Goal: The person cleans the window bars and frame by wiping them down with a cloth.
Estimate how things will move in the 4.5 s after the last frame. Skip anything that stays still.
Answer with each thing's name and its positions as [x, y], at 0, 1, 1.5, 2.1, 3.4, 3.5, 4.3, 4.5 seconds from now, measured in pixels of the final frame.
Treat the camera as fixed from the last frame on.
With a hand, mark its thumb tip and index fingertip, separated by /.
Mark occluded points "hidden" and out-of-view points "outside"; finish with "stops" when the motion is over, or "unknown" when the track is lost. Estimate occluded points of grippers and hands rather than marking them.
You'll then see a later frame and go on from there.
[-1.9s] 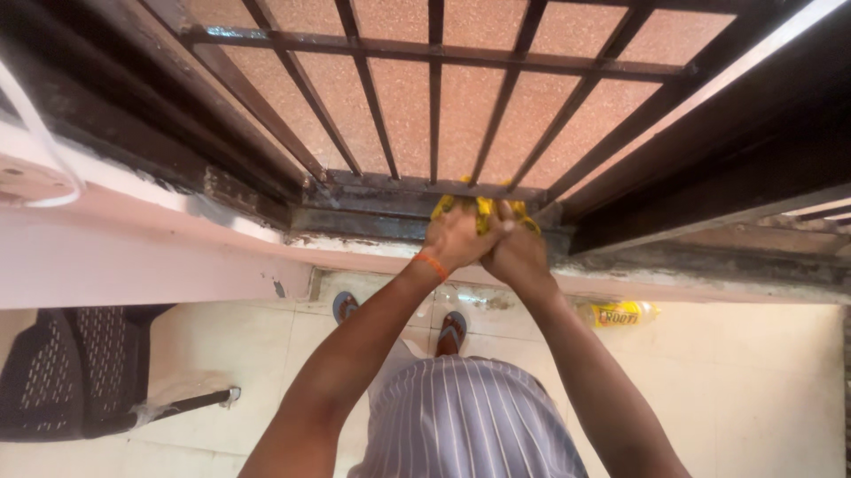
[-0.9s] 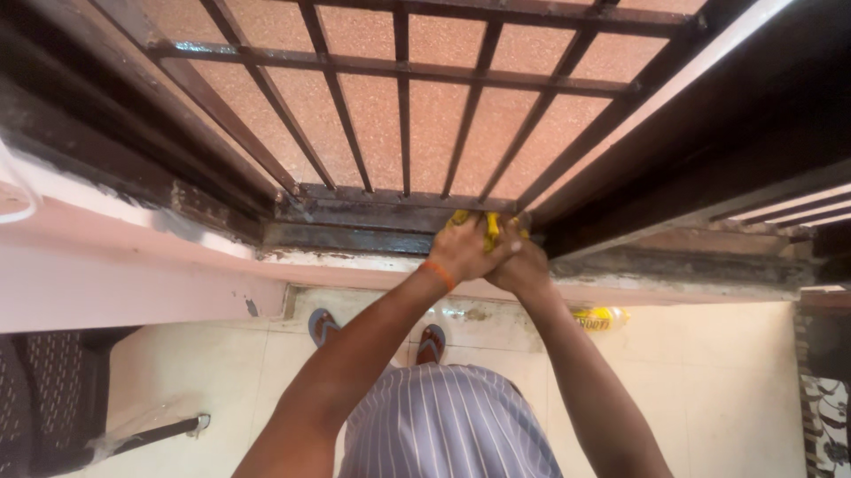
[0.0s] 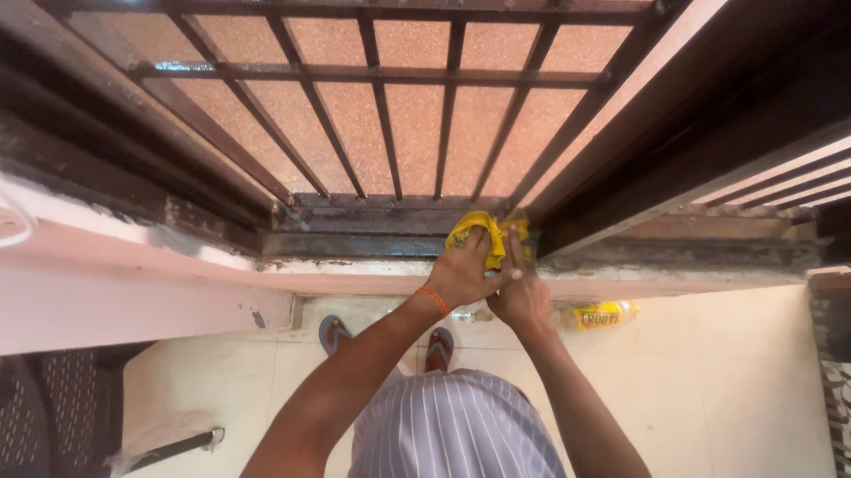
yellow cloth: [488, 236] [496, 241] [461, 266] [353, 253] [248, 229] [255, 228] [354, 229] [398, 235]
left hand: [516, 278]/[489, 230] [523, 290]/[497, 235] [469, 300]/[451, 271] [300, 252]/[315, 249] [262, 277]/[238, 243] [271, 272]/[248, 241] [374, 272]/[359, 235] [414, 280]/[402, 239]
right hand: [490, 281]/[504, 230] [482, 280]/[502, 244] [450, 296]/[480, 248] [400, 261]/[407, 244] [255, 279]/[231, 246] [264, 278]/[242, 248] [365, 274]/[350, 238] [403, 282]/[394, 242]

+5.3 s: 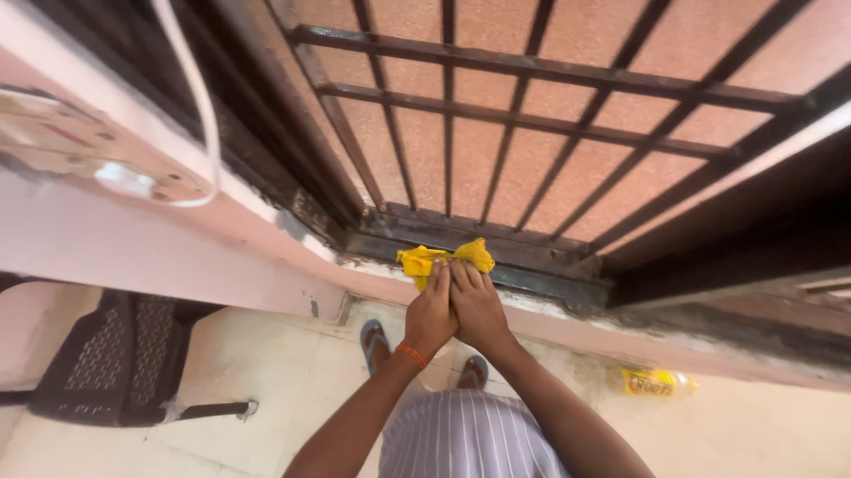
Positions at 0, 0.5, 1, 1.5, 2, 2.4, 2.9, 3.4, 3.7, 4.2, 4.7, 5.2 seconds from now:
yellow cloth: [447, 258] [554, 276] [469, 258] [547, 273] [545, 275] [586, 285] [586, 293] [579, 301] [611, 293] [647, 250] [665, 247] [777, 209]
left hand: [451, 301]/[444, 262] [539, 320]/[549, 281] [471, 304]/[463, 263] [546, 315]/[549, 275] [528, 326]/[534, 283] [583, 328]/[601, 290] [569, 320]/[577, 291] [553, 319]/[560, 312] [579, 310]/[581, 300] [650, 254]/[652, 243] [669, 260]/[665, 236] [773, 209]/[763, 182]
right hand: [447, 305]/[444, 267] [537, 316]/[548, 280] [472, 305]/[467, 270] [545, 315]/[545, 281] [531, 323]/[536, 284] [586, 328]/[601, 293] [582, 324]/[587, 296] [594, 327]/[592, 310] [623, 306]/[627, 292] [641, 340]/[645, 324] [632, 335]/[627, 323] [704, 319]/[755, 268]

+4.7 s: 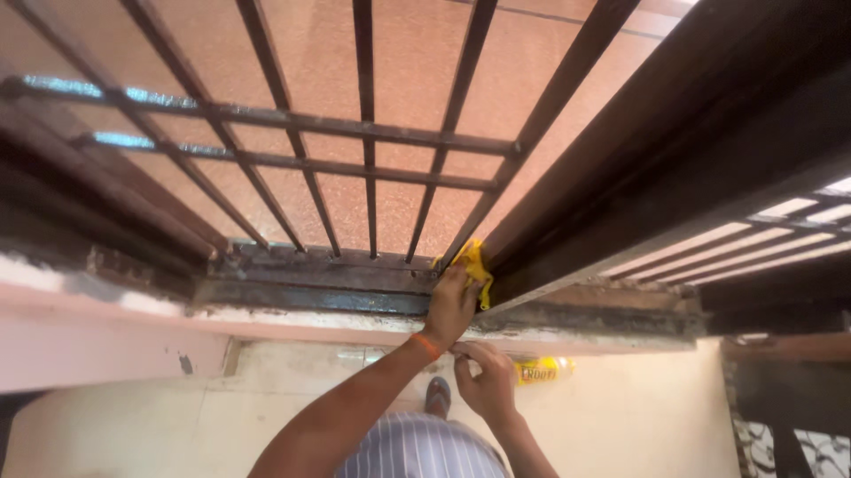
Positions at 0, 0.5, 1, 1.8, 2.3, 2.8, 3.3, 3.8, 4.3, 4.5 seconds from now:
yellow cloth: [475, 268] [520, 235] [471, 236] [473, 210] [472, 223] [498, 187] [440, 277] [452, 360] [527, 338] [526, 335]
left hand: [479, 280]/[473, 258] [512, 238]/[511, 212] [474, 327]/[460, 246] [435, 291]/[470, 219] [437, 298]/[461, 229] [451, 296]/[482, 202] [409, 278]/[437, 269] [462, 360]/[465, 317] [468, 341]/[481, 314] [448, 315]/[457, 300]
right hand: [461, 356]/[455, 345] [490, 339]/[513, 289] [458, 301]/[475, 253] [438, 277]/[478, 225] [445, 284]/[475, 231] [422, 282]/[490, 239] [418, 313]/[432, 294] [483, 343]/[485, 310] [573, 316]/[572, 305] [570, 315]/[561, 315]

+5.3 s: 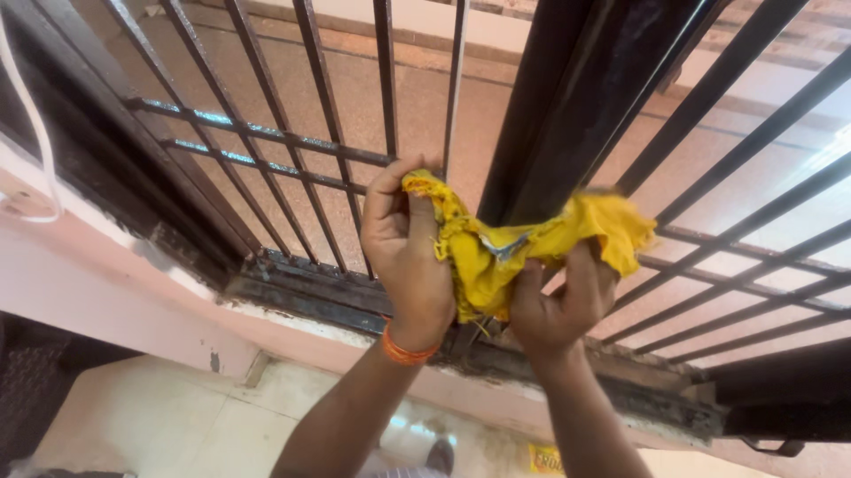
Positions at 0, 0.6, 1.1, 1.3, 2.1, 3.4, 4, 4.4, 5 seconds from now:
yellow cloth: [516, 250] [493, 206] [483, 242] [500, 219] [483, 229] [465, 322] [472, 318] [494, 295] [471, 319]
left hand: [418, 185]/[411, 158] [500, 298]/[454, 221] [477, 226]/[453, 234] [463, 191]/[462, 154] [420, 152]/[435, 142] [444, 328]/[447, 303] [452, 318]/[454, 296] [462, 304]/[465, 281] [450, 326]/[453, 307]
right hand: [533, 245]/[559, 214] [474, 204]/[553, 197] [525, 266]/[522, 234] [530, 208]/[540, 178] [566, 204]/[553, 200] [472, 333]/[480, 315] [482, 318]/[480, 318] [497, 304]/[494, 300] [478, 329]/[477, 325]

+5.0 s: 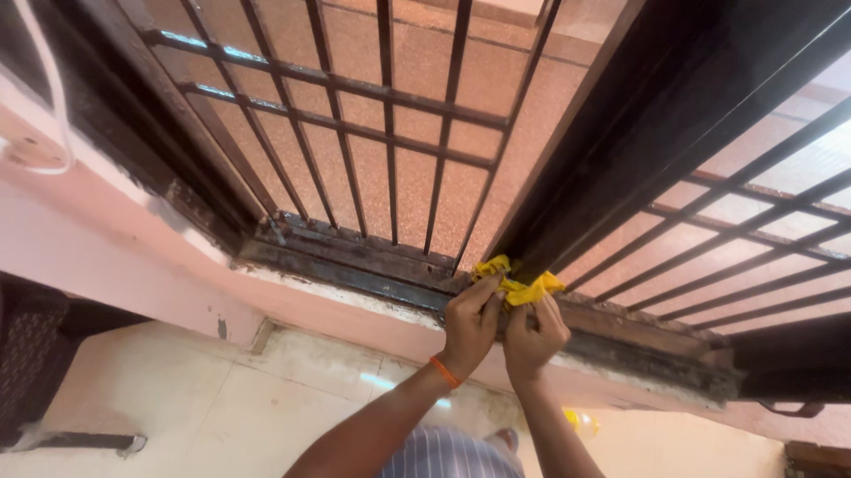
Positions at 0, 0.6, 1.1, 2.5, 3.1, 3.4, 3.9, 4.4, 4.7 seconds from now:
yellow cloth: [520, 283] [514, 298] [530, 294] [508, 319] [498, 335] [498, 335] [571, 337] [814, 166] [627, 251]
left hand: [499, 290]/[501, 272] [492, 302]/[489, 283] [491, 297]/[494, 281] [499, 331]/[493, 303] [485, 340]/[483, 316] [482, 343]/[484, 331] [576, 361]/[561, 332] [778, 331]/[747, 247] [646, 334]/[611, 278]
right hand: [527, 293]/[527, 289] [508, 310]/[514, 299] [524, 302]/[536, 300] [503, 334]/[524, 316] [493, 346]/[508, 331] [492, 346]/[504, 329] [571, 350]/[566, 333] [728, 193]/[800, 119] [599, 255]/[635, 190]

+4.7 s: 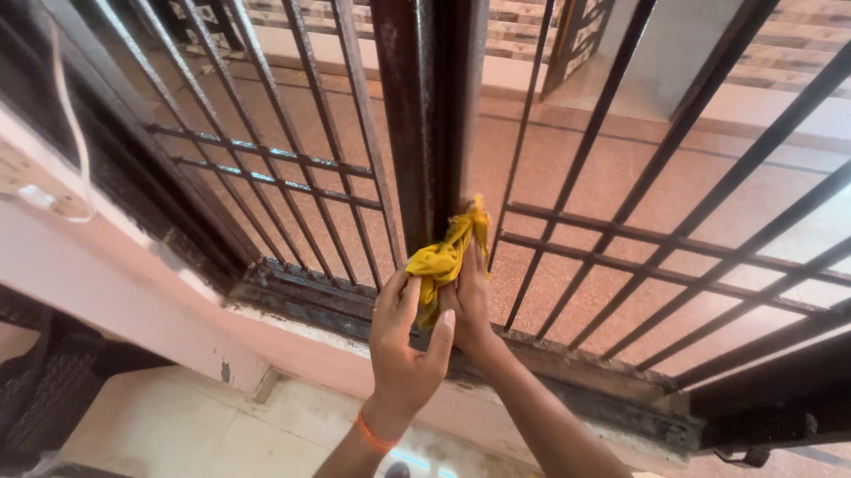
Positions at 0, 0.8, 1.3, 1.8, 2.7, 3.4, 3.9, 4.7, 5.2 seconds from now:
yellow cloth: [444, 256] [431, 307] [437, 317] [446, 310] [459, 356] [455, 377] [465, 393] [524, 396] [502, 404]
left hand: [443, 312]/[414, 270] [434, 372]/[412, 346] [407, 366]/[412, 349] [420, 385]/[428, 366] [440, 409]/[445, 394] [453, 444]/[447, 428] [450, 457]/[449, 454] [525, 448]/[510, 425] [482, 383]/[483, 383]
right hand: [440, 263]/[464, 216] [431, 326]/[441, 283] [455, 299]/[469, 261] [462, 302]/[472, 264] [467, 354]/[479, 321] [457, 380]/[468, 346] [451, 429]/[457, 390] [534, 412]/[535, 386] [557, 416]/[558, 405]

